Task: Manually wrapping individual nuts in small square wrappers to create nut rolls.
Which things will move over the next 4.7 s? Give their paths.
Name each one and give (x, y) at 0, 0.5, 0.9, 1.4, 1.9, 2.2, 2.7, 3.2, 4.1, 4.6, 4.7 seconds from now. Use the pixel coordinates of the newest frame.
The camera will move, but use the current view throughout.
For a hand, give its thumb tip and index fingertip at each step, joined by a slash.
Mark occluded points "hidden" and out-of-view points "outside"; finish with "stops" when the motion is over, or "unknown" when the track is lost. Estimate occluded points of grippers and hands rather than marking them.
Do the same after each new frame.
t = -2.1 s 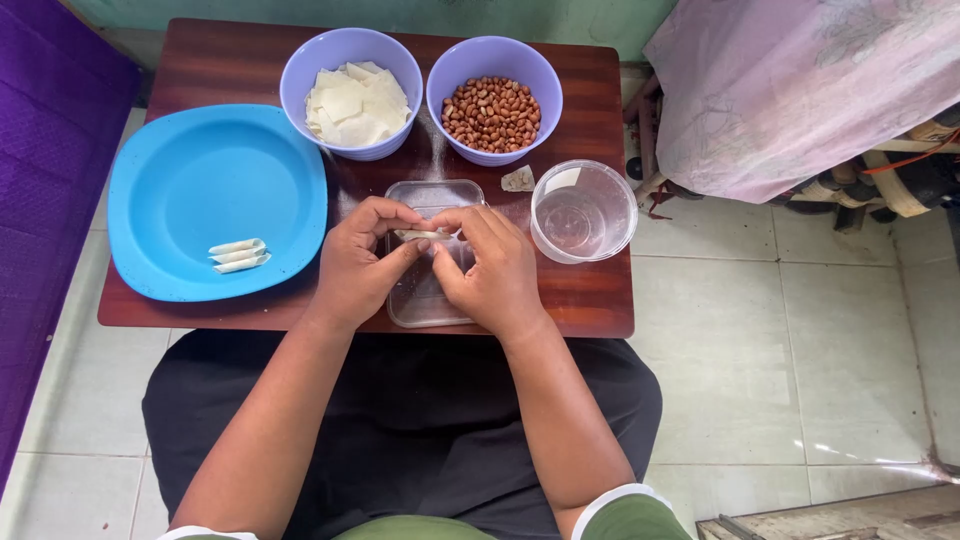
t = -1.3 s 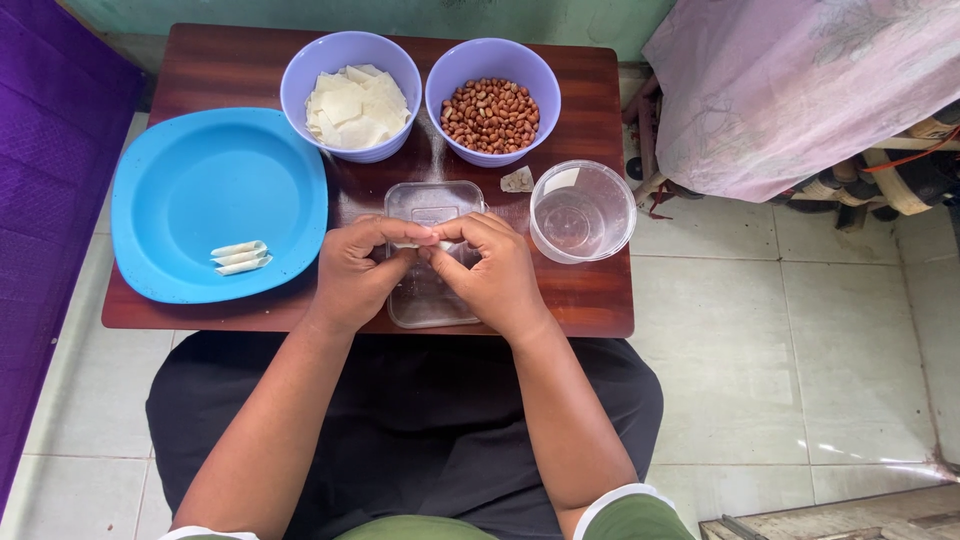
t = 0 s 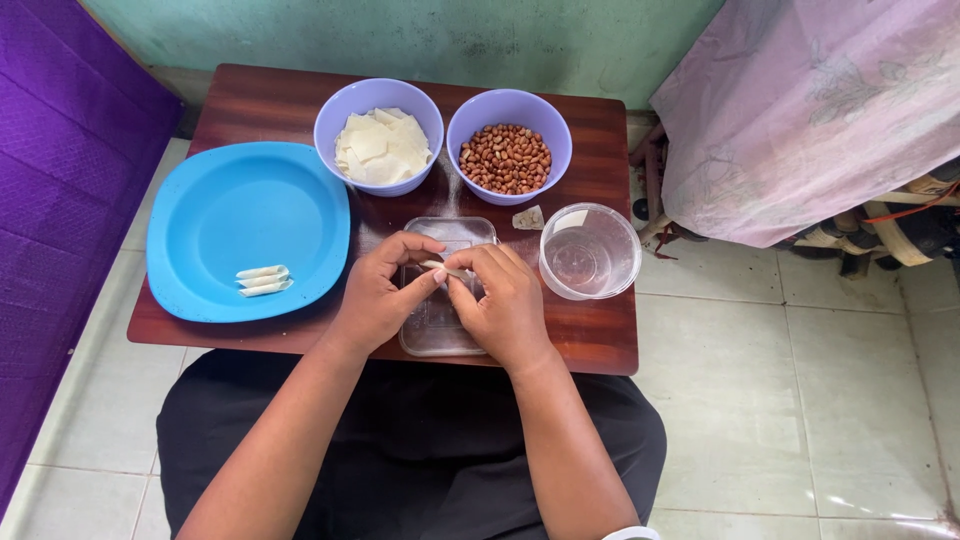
right hand: (448, 272)/(450, 270) (449, 270)/(450, 268) (450, 271)/(445, 272) (451, 269)/(447, 249) (450, 267)/(443, 256) (452, 266)/(442, 255) (453, 265)/(445, 255) stops

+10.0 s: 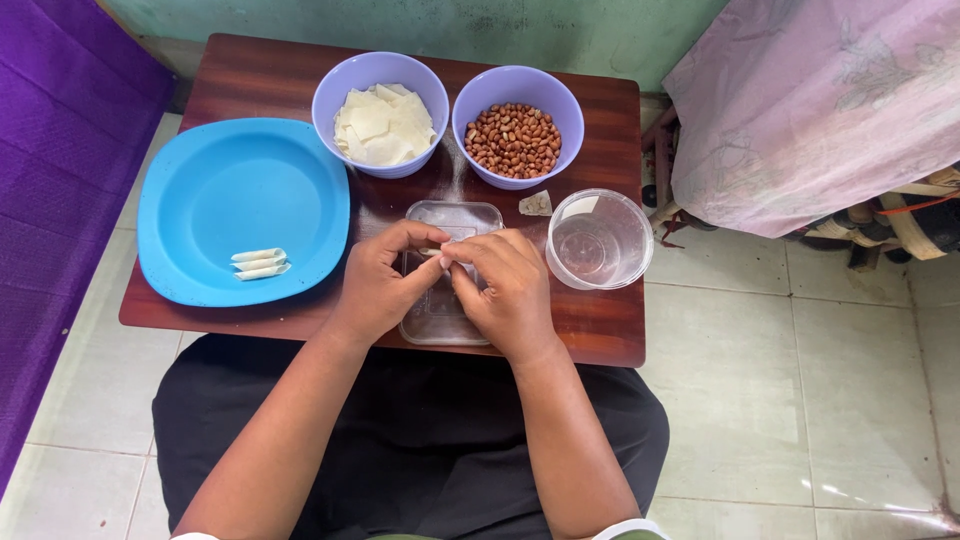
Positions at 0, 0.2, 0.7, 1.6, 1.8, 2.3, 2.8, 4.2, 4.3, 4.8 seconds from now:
small white nut roll: (435, 252) (442, 248) (439, 246) (442, 248) (441, 248) (439, 252) (438, 258) (445, 272) stops
left hand: (449, 258)/(448, 238) (439, 252)/(441, 231) (439, 249)/(438, 234) (439, 247)/(441, 242) (441, 247)/(441, 243) (443, 252)/(443, 246) (444, 257)/(436, 255) (448, 278)/(447, 264) (450, 277)/(451, 262) (441, 278)/(443, 257)
right hand: (450, 260)/(441, 253) (452, 256)/(451, 234) (454, 253)/(449, 233) (456, 252)/(446, 236) (457, 252)/(447, 237) (446, 263)/(440, 242) (442, 271)/(435, 247) (453, 276)/(450, 267) stops

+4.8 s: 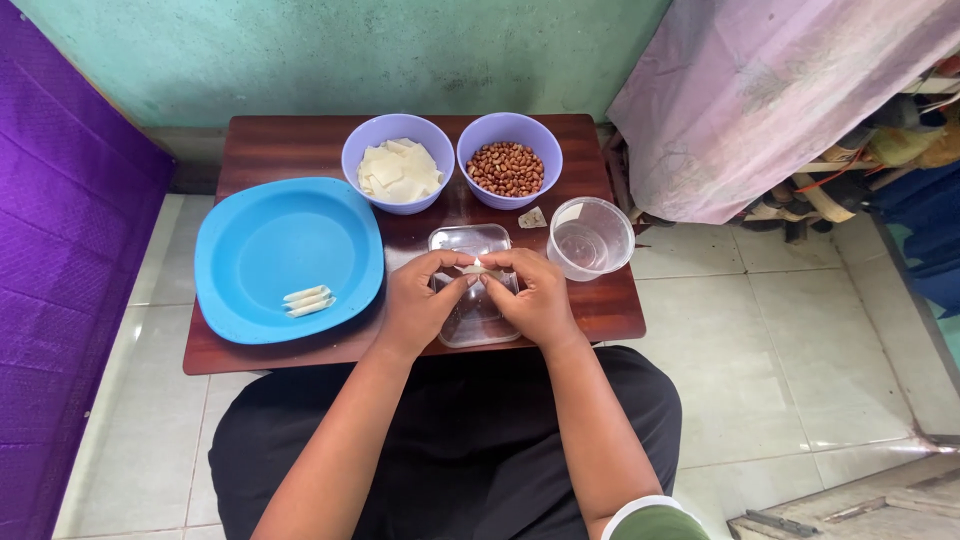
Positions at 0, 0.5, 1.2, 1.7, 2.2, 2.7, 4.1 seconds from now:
right hand: (481, 273)/(480, 263) (491, 263)/(491, 257) (490, 260)/(485, 251) stops

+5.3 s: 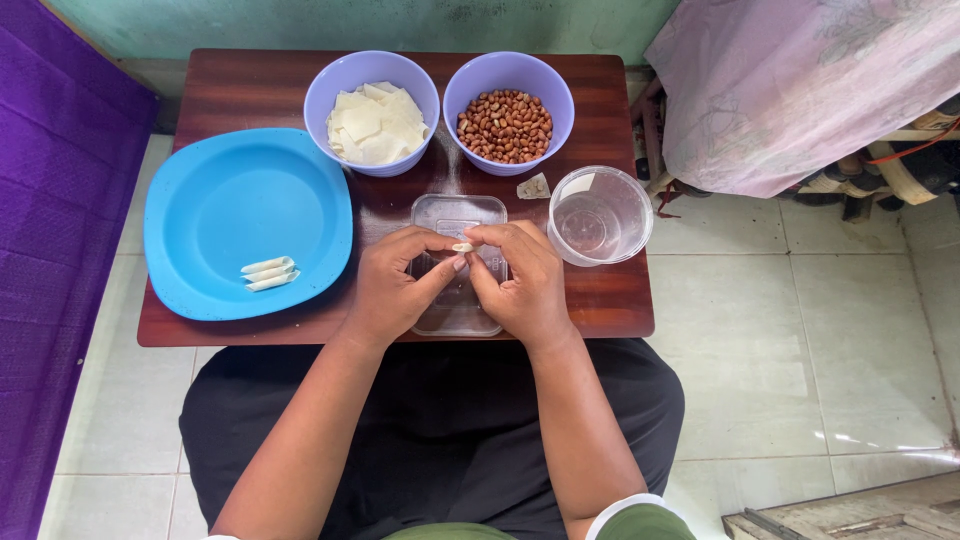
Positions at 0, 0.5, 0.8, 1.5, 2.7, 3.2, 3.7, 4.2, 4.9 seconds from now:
left hand: (466, 257)/(465, 246) (464, 258)/(463, 248) (463, 258)/(462, 248) (467, 262)/(465, 245) (472, 261)/(461, 236) (465, 254)/(461, 238) (460, 251)/(459, 240) (461, 252)/(461, 235) (444, 246)/(436, 222)

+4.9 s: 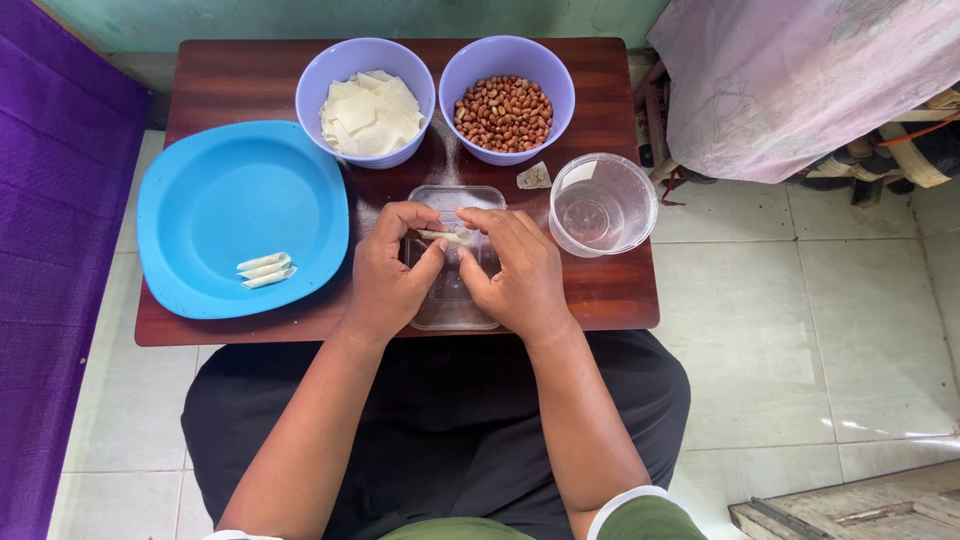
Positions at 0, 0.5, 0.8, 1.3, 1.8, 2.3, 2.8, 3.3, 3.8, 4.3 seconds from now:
right hand: (459, 245)/(456, 212) (476, 233)/(460, 228) (473, 235)/(459, 233) (465, 237)/(459, 235) (465, 236)/(459, 235) (466, 234)/(460, 238) (466, 233)/(462, 237) (464, 233)/(459, 233) (464, 237)/(455, 230) (456, 240)/(457, 229)

